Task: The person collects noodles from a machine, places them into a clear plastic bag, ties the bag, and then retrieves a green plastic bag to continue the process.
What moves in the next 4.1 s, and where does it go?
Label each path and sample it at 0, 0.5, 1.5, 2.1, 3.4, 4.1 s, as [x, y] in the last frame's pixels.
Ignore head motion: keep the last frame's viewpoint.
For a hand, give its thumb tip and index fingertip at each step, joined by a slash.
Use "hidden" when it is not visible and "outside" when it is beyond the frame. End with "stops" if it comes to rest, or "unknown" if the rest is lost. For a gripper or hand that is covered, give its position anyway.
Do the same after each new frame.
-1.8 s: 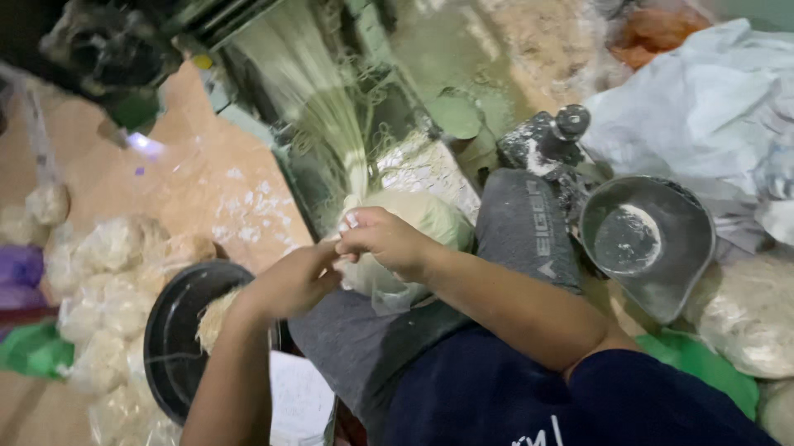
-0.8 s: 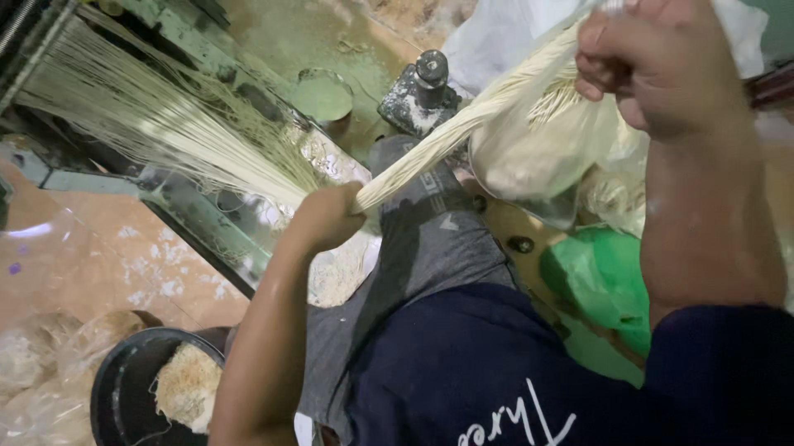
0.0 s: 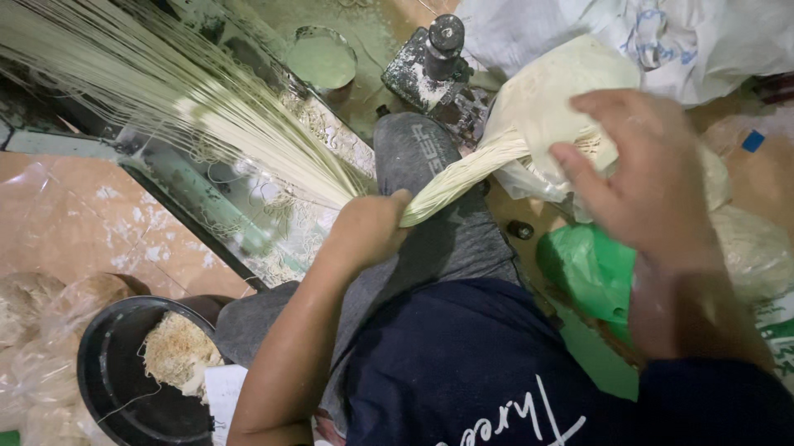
bundle of long noodle strands: [453, 183] [478, 179] [487, 158] [470, 167] [479, 162] [487, 165]
left hand: [405, 240]/[405, 218] [426, 234]/[417, 218] [350, 224]/[364, 226] [434, 203]/[442, 182] [418, 200]/[412, 191] [335, 155]/[333, 155]
right hand: [551, 162]/[566, 118] [437, 229]/[398, 184] [614, 123]/[601, 100] [498, 183]/[482, 123] [424, 199]/[410, 160] [408, 194]/[412, 201]

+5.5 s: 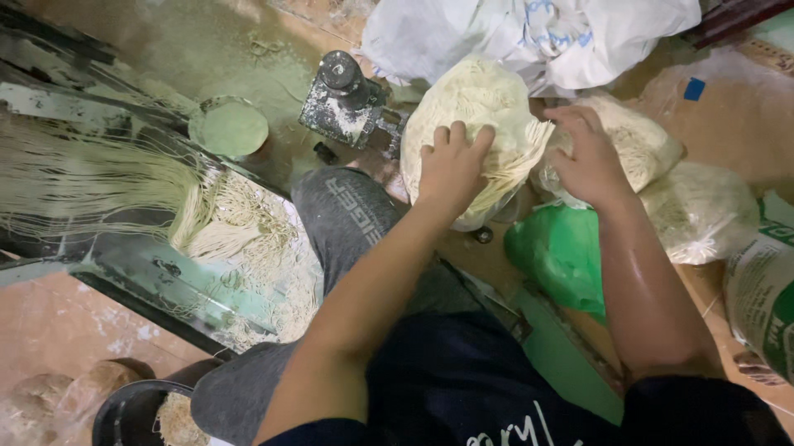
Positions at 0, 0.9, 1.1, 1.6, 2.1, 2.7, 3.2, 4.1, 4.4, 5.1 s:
clear plastic bag of noodles: [471, 130] [485, 185] [474, 139] [480, 147] [457, 140] [442, 153] [437, 165] [422, 168] [424, 164] [435, 157]
bundle of long noodle strands: [511, 159] [542, 109] [501, 186] [490, 147] [456, 150] [445, 158] [437, 171] [430, 171] [434, 166] [444, 163]
left hand: [483, 185]/[487, 141] [537, 152]/[526, 85] [483, 213]/[510, 176] [483, 92]/[464, 68] [446, 208]/[426, 178] [423, 246]/[419, 245] [435, 267]/[445, 255] [431, 284]/[447, 276] [444, 280]/[448, 282] [424, 280]/[441, 272]
right hand: [557, 159]/[550, 118] [559, 75]/[565, 61] [552, 68]/[549, 70] [526, 117]/[525, 114] [474, 163]/[482, 132] [450, 164]/[472, 134] [425, 147]/[435, 130] [433, 115]/[443, 111] [456, 64]/[471, 43] [528, 51]/[532, 69]

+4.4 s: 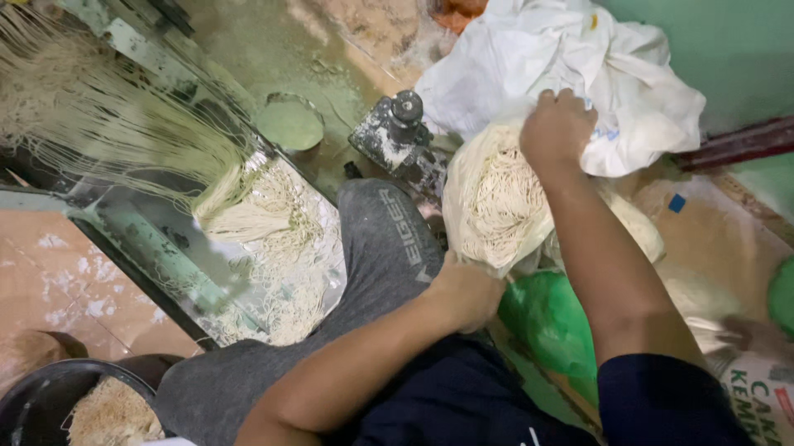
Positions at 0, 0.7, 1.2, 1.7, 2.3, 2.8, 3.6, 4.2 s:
clear plastic bag of noodles: [496, 192] [516, 187] [522, 174] [163, 364] [115, 427] [187, 361] [232, 330] [186, 336]
bundle of long noodle strands: [499, 198] [515, 196] [526, 156] hidden hidden hidden hidden hidden
left hand: [491, 300]/[488, 304] [472, 296]/[484, 294] [391, 228]/[448, 195] [244, 241]/[259, 246] [173, 438]/[210, 413] [232, 408]/[220, 388] [224, 385]/[221, 380] [232, 383]/[236, 366]
right hand: [535, 121]/[550, 109] [609, 124]/[610, 138] outside/[787, 4] [215, 441]/outside outside [191, 362]/[225, 360] [293, 311]/[312, 323] [220, 418]/[191, 424]

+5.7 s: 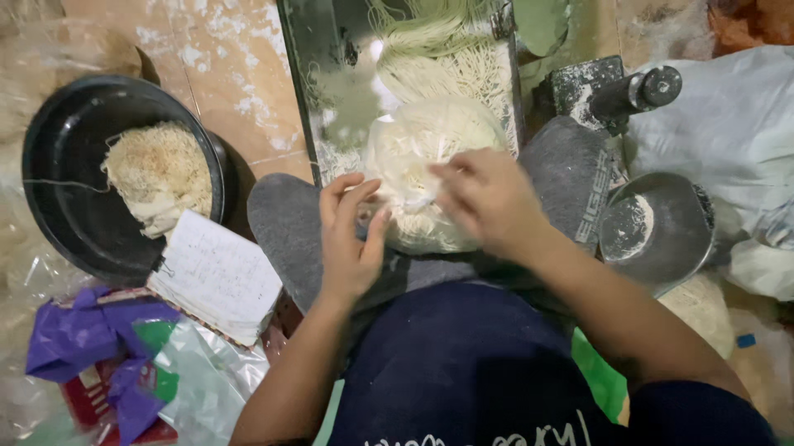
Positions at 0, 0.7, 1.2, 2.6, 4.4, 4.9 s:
clear plastic bag of noodles: [434, 173] [470, 155] outside hidden hidden hidden
stack of green plastic bags: [158, 347] [158, 347] [158, 347] [158, 347] outside [253, 300]
clear wrapper with red label: hidden hidden hidden [165, 394] outside [248, 307]
left hand: [382, 213]/[375, 187] [372, 241]/[364, 218] [358, 230]/[344, 212] [203, 368]/[193, 375] outside [247, 371]/[242, 367]
right hand: [438, 199]/[441, 184] [436, 112]/[490, 122] outside unknown

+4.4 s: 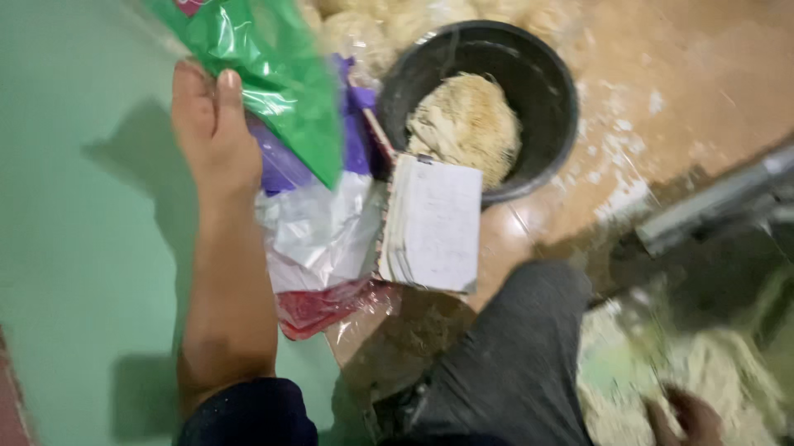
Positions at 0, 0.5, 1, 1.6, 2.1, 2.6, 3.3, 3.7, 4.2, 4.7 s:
stack of green plastic bags: [267, 68] [509, 280] [591, 334] [632, 384] [624, 373] [610, 383] [618, 332] [594, 361] [527, 319] [604, 351]
clear wrapper with red label: [254, 59] [496, 276] [586, 323] [630, 377] [619, 364] [527, 296] hidden hidden hidden hidden
left hand: [227, 86]/[228, 92] [450, 300]/[449, 293] [541, 313]/[552, 310] [608, 313]/[617, 311] [575, 305]/[575, 317] [504, 246]/[508, 252] [581, 399]/[573, 318] [559, 360]/[540, 372] [434, 245]/[436, 247] [568, 405]/[588, 396]

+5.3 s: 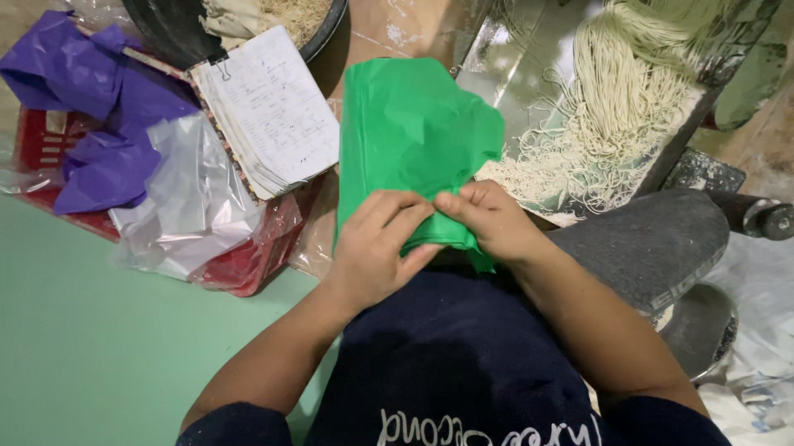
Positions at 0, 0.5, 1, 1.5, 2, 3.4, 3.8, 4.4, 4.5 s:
stack of green plastic bags: [413, 149] [410, 150] [408, 151] [402, 128] [439, 106] [238, 113] [224, 194] [396, 233] [396, 233]
single green plastic bag: hidden [451, 195] [453, 172] [470, 151] [519, 138] [519, 134] [658, 158] [793, 194] [765, 209]
left hand: [446, 255]/[435, 216] [409, 203]/[416, 188] [391, 178]/[406, 162] [441, 196]/[433, 197] [453, 164]/[444, 174] [140, 104]/[115, 102] [169, 174]/[132, 156] [759, 135]/[782, 117] [727, 100]/[746, 84]
right hand: [440, 207]/[455, 233] [451, 230]/[471, 245] [455, 219]/[467, 198] [448, 195]/[459, 172] [474, 188]/[522, 141] [665, 137]/[692, 122] outside [741, 230]/[759, 234] [716, 248]/[738, 247]

